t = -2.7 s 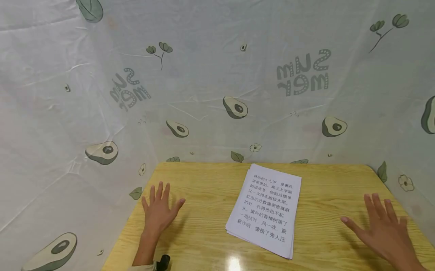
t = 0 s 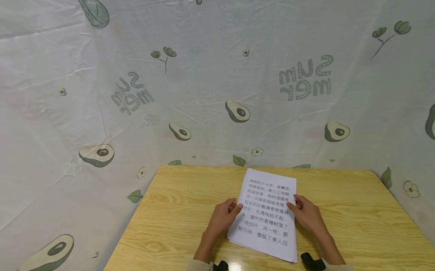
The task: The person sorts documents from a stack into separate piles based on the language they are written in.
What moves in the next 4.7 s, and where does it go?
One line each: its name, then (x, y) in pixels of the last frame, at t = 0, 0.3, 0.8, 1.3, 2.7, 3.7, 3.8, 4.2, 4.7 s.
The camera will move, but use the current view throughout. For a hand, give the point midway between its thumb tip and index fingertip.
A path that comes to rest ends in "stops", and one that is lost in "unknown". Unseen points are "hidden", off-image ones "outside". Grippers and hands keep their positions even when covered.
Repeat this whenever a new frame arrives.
stack of printed papers: (266, 213) (262, 211) (260, 209) (260, 208) stops
sheet with Chinese text: (266, 213) (262, 211) (260, 210) (259, 208) (259, 204) (258, 203) (258, 201) (253, 198) (243, 197)
left hand: (244, 202) (240, 204) (236, 204) (239, 201) (240, 203) (237, 200) (236, 200) (231, 199) (221, 199)
right hand: (295, 199) (288, 196) (290, 199) (288, 203) (288, 206) (288, 205) (288, 205) (284, 203) (273, 202)

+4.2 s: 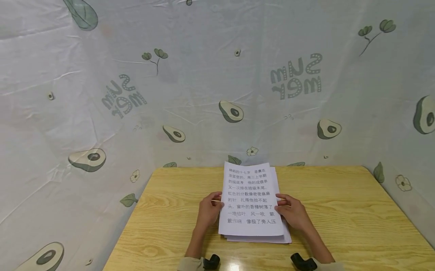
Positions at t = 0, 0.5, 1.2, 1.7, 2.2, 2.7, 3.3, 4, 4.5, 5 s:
sheet with Chinese text: (249, 196) (238, 197) (223, 202) (212, 203) (202, 203) (201, 204) (197, 209) stops
left hand: (227, 199) (217, 199) (200, 201) (189, 201) (181, 202) (180, 203) (175, 199) (211, 193) (232, 195) (232, 198)
right hand: (280, 201) (269, 200) (251, 202) (238, 203) (230, 205) (227, 206) (236, 200) (278, 199) (288, 199) (286, 203)

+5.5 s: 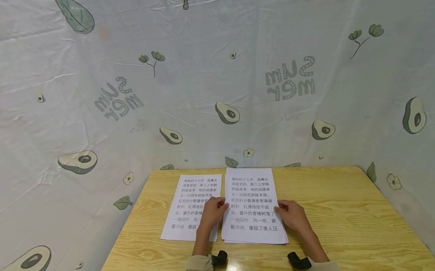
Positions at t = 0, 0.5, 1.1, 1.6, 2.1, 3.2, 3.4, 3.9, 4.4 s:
sheet with Chinese text: (252, 204) (251, 204) (252, 200) (252, 194) (251, 194) (216, 201) (210, 202) (197, 204) (194, 206)
left hand: (232, 203) (234, 199) (231, 198) (229, 195) (228, 195) (195, 201) (189, 202) (176, 203) (173, 204)
right hand: (280, 204) (280, 202) (283, 200) (282, 197) (281, 197) (247, 204) (240, 205) (225, 206) (222, 206)

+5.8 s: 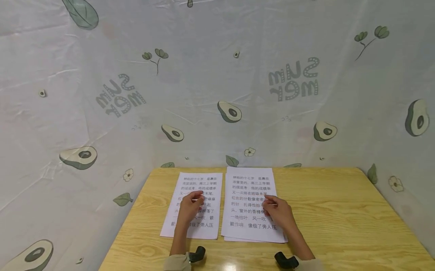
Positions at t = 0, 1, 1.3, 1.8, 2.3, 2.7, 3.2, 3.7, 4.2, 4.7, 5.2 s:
sheet with Chinese text: (252, 202) (252, 202) (252, 202) (252, 202) (251, 199) (252, 199) (253, 199) (253, 197) (254, 193) (247, 191) (231, 192)
left hand: (207, 195) (227, 194) (229, 195) (229, 196) (232, 199) (233, 198) (235, 198) (234, 196) (231, 193) (225, 193) (209, 195)
right hand: (267, 200) (282, 199) (282, 198) (281, 200) (280, 201) (279, 201) (281, 201) (281, 197) (283, 193) (277, 190) (260, 192)

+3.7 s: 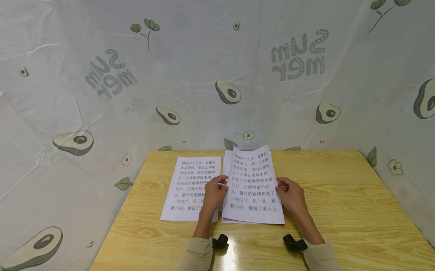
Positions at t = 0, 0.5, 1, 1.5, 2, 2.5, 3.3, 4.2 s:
sheet with Chinese text: (251, 184) (253, 179) (245, 177) (229, 178) (211, 182) (198, 184) (195, 187) (194, 189)
left hand: (232, 182) (229, 179) (222, 180) (206, 181) (189, 185) (176, 185) (173, 187) (189, 181)
right hand: (281, 183) (283, 179) (276, 176) (259, 178) (241, 181) (227, 184) (222, 187) (236, 184)

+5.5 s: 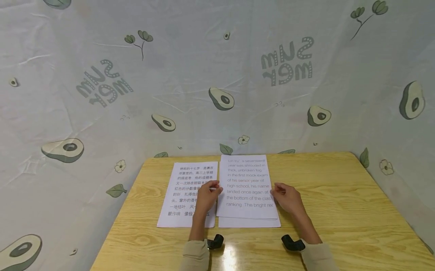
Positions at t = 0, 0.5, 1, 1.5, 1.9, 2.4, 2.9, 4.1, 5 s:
sheet with English text: (246, 186) (245, 187) (244, 189) (245, 189) (244, 189) (245, 186) (245, 184) (285, 182) (306, 185)
left hand: (225, 185) (225, 189) (226, 189) (226, 189) (228, 186) (224, 187) (225, 187) (262, 186) (283, 187)
right hand: (277, 188) (274, 190) (273, 190) (273, 190) (270, 189) (274, 189) (276, 188) (315, 187) (338, 187)

